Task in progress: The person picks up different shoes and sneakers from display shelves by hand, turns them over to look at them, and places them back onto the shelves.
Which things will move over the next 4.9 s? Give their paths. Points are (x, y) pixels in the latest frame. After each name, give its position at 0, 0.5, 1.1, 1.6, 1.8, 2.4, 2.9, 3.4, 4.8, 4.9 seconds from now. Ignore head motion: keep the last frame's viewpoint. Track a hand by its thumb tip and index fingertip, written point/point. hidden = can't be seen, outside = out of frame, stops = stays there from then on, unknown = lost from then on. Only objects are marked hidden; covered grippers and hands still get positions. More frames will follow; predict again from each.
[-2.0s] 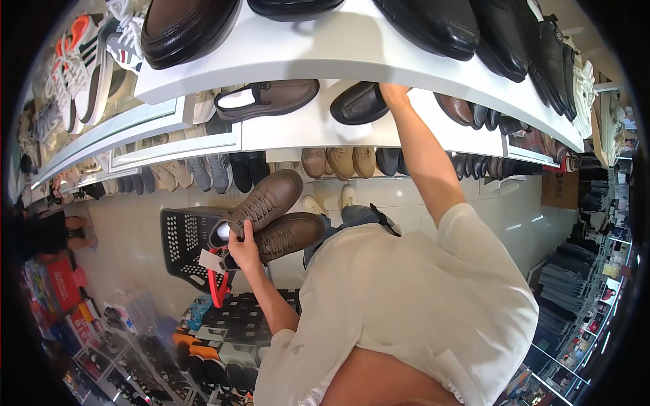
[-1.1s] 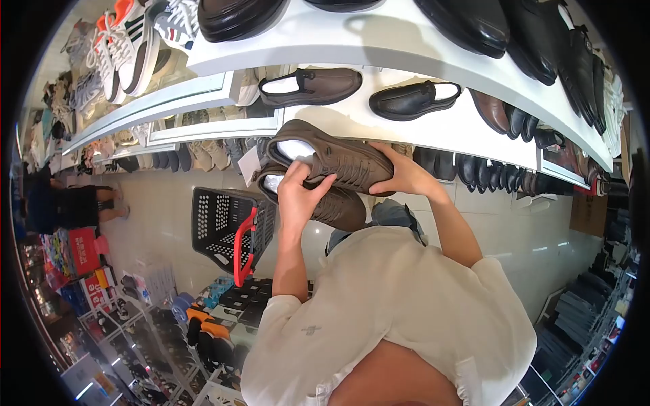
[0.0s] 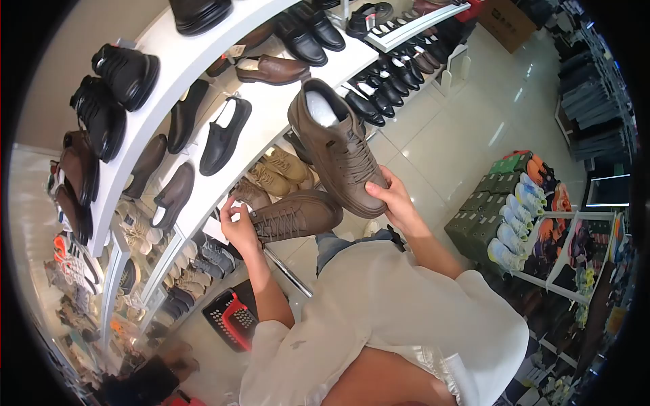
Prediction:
brown lace-up sneaker: (338, 148) (464, 141) (489, 82) (496, 73) (503, 60) (503, 39) outside outside outside outside
brown lace-up sneaker: (287, 218) (366, 185) (429, 101) (425, 71) (436, 63) (449, 55) (437, 31) (432, 32) (442, 40) (443, 41)
left hand: (245, 206)/(232, 198) (341, 152)/(332, 142) (411, 53)/(406, 49) (406, 54)/(411, 53) (415, 43)/(413, 44) (437, 34)/(436, 36) (423, 14)/(423, 15) (420, 19)/(422, 21) (433, 31)/(435, 33) (434, 32)/(435, 34)
right hand: (366, 187)/(365, 166) (465, 175)/(444, 170) (487, 117)/(489, 118) (500, 101)/(489, 102) (508, 86)/(498, 88) (513, 58)/(506, 56) (476, 11)/(465, 10) outside outside outside

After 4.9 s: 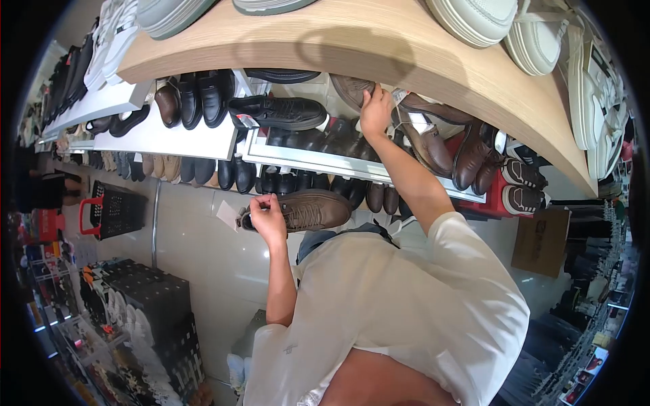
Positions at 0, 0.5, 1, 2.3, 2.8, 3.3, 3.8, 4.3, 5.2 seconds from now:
brown lace-up sneaker: (303, 211) (309, 203) (369, 162) (370, 142) stops
brown stitched loafer: (427, 143) (427, 143) (427, 143) (418, 132) (419, 131) (439, 160) (363, 257) (358, 256) (373, 235)
left hand: (274, 196)/(271, 200) (281, 184)/(278, 188) (366, 135)/(362, 136) (348, 220)/(339, 210) (341, 238)/(333, 231) (347, 272)/(344, 266) (355, 274)/(360, 254) (341, 267)/(355, 245) (362, 239)/(375, 223)
right hand: (365, 93)/(377, 85) (348, 114)/(371, 93) (381, 193)/(395, 158) (425, 144)/(435, 129) (422, 152)/(441, 136) (437, 183)/(463, 172) (374, 309)/(397, 276) (395, 307)/(398, 264) (434, 192)/(424, 188)

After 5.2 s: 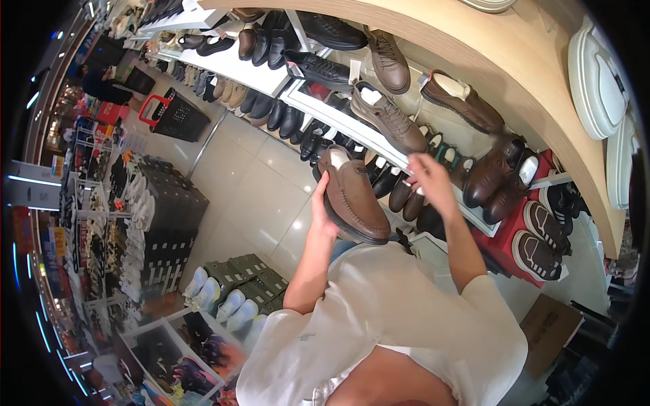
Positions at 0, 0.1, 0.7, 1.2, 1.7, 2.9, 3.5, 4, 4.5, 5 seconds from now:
brown stitched loafer: (351, 195) (338, 199) (323, 221) (301, 235) (273, 217) (175, 223) (155, 176) (154, 143) (143, 129) (147, 109)
brown stitched loafer: (462, 103) (462, 103) (456, 100) (462, 98) (345, 154) (205, 178) (180, 128) (169, 123) (152, 117) (156, 102)
left hand: (323, 174)/(346, 172) (314, 180)/(342, 176) (309, 192)/(349, 196) (287, 217)/(334, 199) (257, 204)/(283, 188) (185, 230)/(166, 221) (148, 172)/(163, 157) (148, 138)/(158, 132) (142, 125)/(155, 114) (150, 101)/(160, 92)
right hand: (410, 161)/(408, 161) (444, 129)/(453, 117) (464, 110)/(463, 84) (460, 103)/(467, 78) (341, 137)/(342, 138) (205, 193)/(204, 164) (173, 125)/(178, 107) (159, 114)/(169, 106) (139, 115)/(142, 110) (143, 103)/(149, 98)

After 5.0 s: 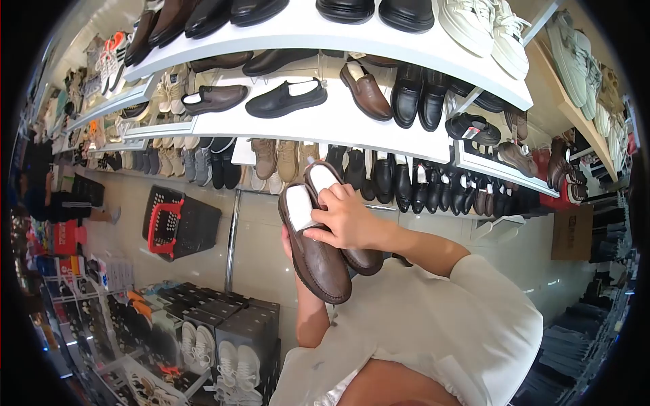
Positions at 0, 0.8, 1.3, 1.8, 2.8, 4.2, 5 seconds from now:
brown stitched loafer: (314, 244) (396, 156) (440, 161) (436, 183) (443, 190) (443, 202) (451, 184)
brown stitched loafer: (346, 220) (432, 164) (456, 186) (446, 207) (451, 214) (450, 226) (457, 208)
glossy reddish-brown slip-on shoe: (366, 90) (366, 90) (377, 98) (380, 107) (412, 111) (386, 117) (373, 132)
glossy reddish-brown slip-on shoe: (378, 60) hidden hidden hidden (367, 55) (401, 116) (399, 130)
left hand: (281, 225)/(305, 198) (374, 122)/(408, 131) (372, 86)/(366, 74) (372, 96)/(367, 88) (366, 29)/(353, 25) (386, 111)/(382, 104) (383, 126)/(379, 121)
right hand: (311, 235)/(318, 218) (408, 122)/(416, 137) (465, 148)/(464, 162) (460, 176)/(455, 190) (469, 185)/(462, 196) (472, 195)/(464, 209) (481, 171)/(474, 186)

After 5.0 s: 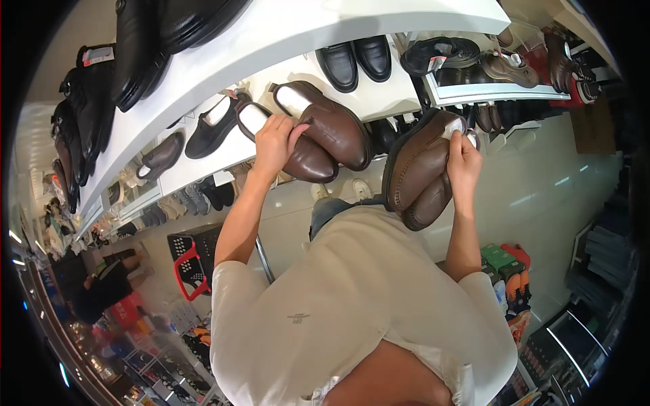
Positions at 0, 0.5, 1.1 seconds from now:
brown stitched loafer: (420, 160) (284, 85) hidden
brown stitched loafer: (435, 191) (328, 98) (255, 63)
glossy reddish-brown slip-on shoe: (291, 148) (238, 241) (207, 263)
glossy reddish-brown slip-on shoe: (325, 124) (246, 207) (212, 235)
left hand: (306, 126)/(296, 124) (237, 218)/(231, 223) (208, 244)/(204, 249)
right hand: (457, 131)/(453, 152) (294, 37)/(307, 43) (217, 27)/(232, 26)

